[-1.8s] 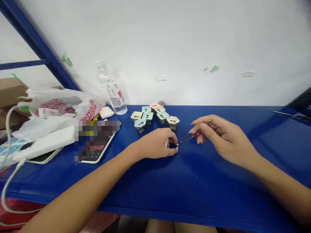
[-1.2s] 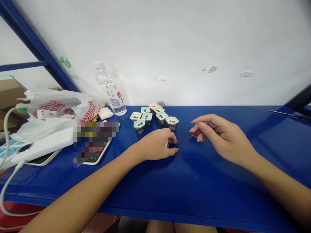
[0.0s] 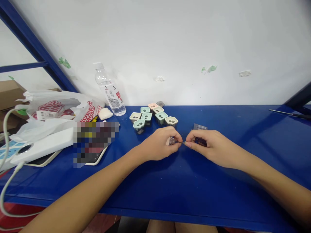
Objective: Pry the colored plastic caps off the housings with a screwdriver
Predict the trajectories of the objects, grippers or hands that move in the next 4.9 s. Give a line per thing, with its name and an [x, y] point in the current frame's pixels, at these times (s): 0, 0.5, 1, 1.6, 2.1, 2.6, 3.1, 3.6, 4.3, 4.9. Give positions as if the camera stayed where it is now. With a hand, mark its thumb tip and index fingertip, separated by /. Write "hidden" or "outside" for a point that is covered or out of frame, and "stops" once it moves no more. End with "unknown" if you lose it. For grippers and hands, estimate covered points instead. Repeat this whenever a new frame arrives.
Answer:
screwdriver with red and clear purple handle: [198, 140] [200, 137] [198, 139] [203, 134] [195, 130] [196, 130] [196, 130] [196, 133] [198, 130] [198, 130]
pink pencil sharpener cap: [172, 140] [175, 142] [179, 147] [169, 138] stops
left hand: [179, 145]/[181, 145] [182, 147]/[190, 130] [183, 150]/[198, 129] [173, 142]/[181, 140] [176, 145]/[180, 141] [179, 148]/[180, 144] [180, 146]/[178, 147] [181, 146]/[176, 147] stops
right hand: [186, 144]/[186, 148] [185, 138]/[190, 147] [179, 141]/[184, 147] [201, 121]/[194, 124] [198, 121]/[192, 123] [203, 117]/[196, 120] [206, 119]/[199, 119] [205, 124]/[197, 116] [209, 120]/[202, 114] [209, 121]/[201, 113]

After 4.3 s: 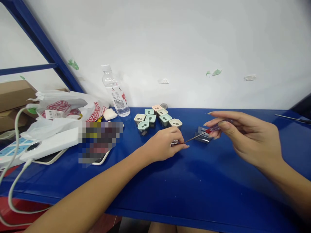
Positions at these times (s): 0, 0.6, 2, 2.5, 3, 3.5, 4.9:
screwdriver with red and clear purple handle: [206, 132] [206, 132] [203, 135] [201, 140] [199, 138] [198, 139] [197, 141]
left hand: [188, 147]/[182, 148] [188, 146]/[183, 147] [198, 159]/[187, 145] [197, 161]/[186, 146] [196, 160]/[185, 145] [196, 161]/[186, 146] [196, 161]/[188, 143]
right hand: [217, 122]/[210, 116] [217, 123]/[209, 115] [216, 133]/[207, 121] [207, 143]/[196, 127] [206, 140]/[195, 121] [204, 141]/[197, 132] [205, 144]/[196, 123]

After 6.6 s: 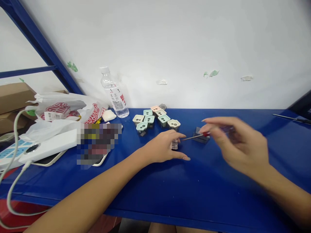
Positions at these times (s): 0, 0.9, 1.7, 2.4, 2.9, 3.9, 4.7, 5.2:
screwdriver with red and clear purple handle: [204, 135] [211, 132] stops
pink pencil sharpener cap: [174, 145] [177, 142] [180, 147] [200, 120] [210, 107] [205, 106] [204, 103] [204, 103]
smoky clear square housing: [201, 136] [188, 143] [189, 146] [197, 126] [203, 107] [199, 106] [203, 108] [203, 108]
mint green hexagonal sharpener cap: [141, 126] [141, 126] [141, 126] [141, 126] [144, 126] [150, 126] [172, 131] [178, 146]
smoky clear hexagonal housing: [142, 132] [142, 132] [142, 132] hidden hidden hidden [177, 135] [185, 146]
left hand: [191, 163]/[188, 138] [192, 164]/[189, 124] [202, 158]/[199, 126] [175, 128]/[176, 123] [150, 118]/[143, 112] [155, 132]/[151, 124] [179, 142]/[176, 131] [184, 159]/[174, 142]
right hand: [210, 128]/[206, 121] [188, 150]/[182, 138] [185, 153]/[180, 146] [196, 128]/[200, 121] [196, 133]/[196, 125] [200, 109]/[208, 107] [190, 135]/[189, 121] [186, 153]/[178, 146]

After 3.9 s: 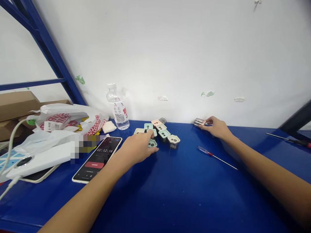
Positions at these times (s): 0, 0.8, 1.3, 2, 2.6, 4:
screwdriver with red and clear purple handle: [214, 156] [214, 156] [214, 156] [211, 154] [209, 152] [219, 148]
mint green hexagonal sharpener cap: [152, 143] [173, 150] [179, 167] [173, 145] [176, 151] [180, 152]
smoky clear hexagonal housing: hidden [179, 154] [186, 166] [192, 156] [187, 170] [187, 170]
left hand: [156, 148]/[152, 139] [181, 162]/[177, 149] [186, 180]/[175, 161] [175, 148]/[177, 141] [181, 156]/[182, 143] [183, 162]/[181, 147]
right hand: [199, 125]/[206, 124] [191, 154]/[190, 139] [187, 172]/[179, 165] [191, 164]/[185, 151] [203, 158]/[200, 148] [229, 141]/[228, 141]

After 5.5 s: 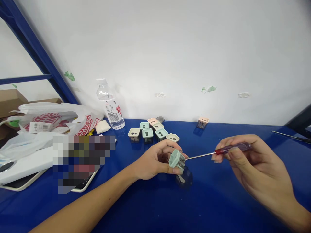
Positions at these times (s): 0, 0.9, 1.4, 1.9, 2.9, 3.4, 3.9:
screwdriver with red and clear purple handle: [218, 152] [218, 157] [218, 159] [220, 163] [222, 165] [221, 168] [216, 172]
left hand: [180, 174]/[180, 153] [180, 174]/[180, 153] [182, 179]/[181, 156] [183, 180]/[184, 155] [182, 180]/[187, 154] [182, 181]/[186, 155] [185, 183]/[185, 157]
right hand: [226, 148]/[228, 149] [225, 157]/[218, 157] [229, 166]/[214, 151] [222, 166]/[209, 149] [221, 172]/[217, 169] [219, 173]/[216, 172] [218, 170]/[233, 183]

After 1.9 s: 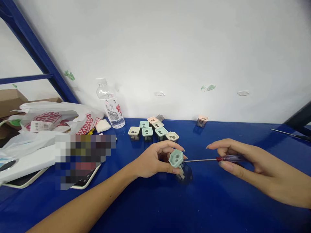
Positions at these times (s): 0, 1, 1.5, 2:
screwdriver with red and clear purple handle: [218, 159] [220, 162] [218, 164] [214, 168]
right hand: [220, 162]/[208, 146] [219, 168]/[215, 166] [217, 169]/[214, 168] [216, 166]/[230, 178]

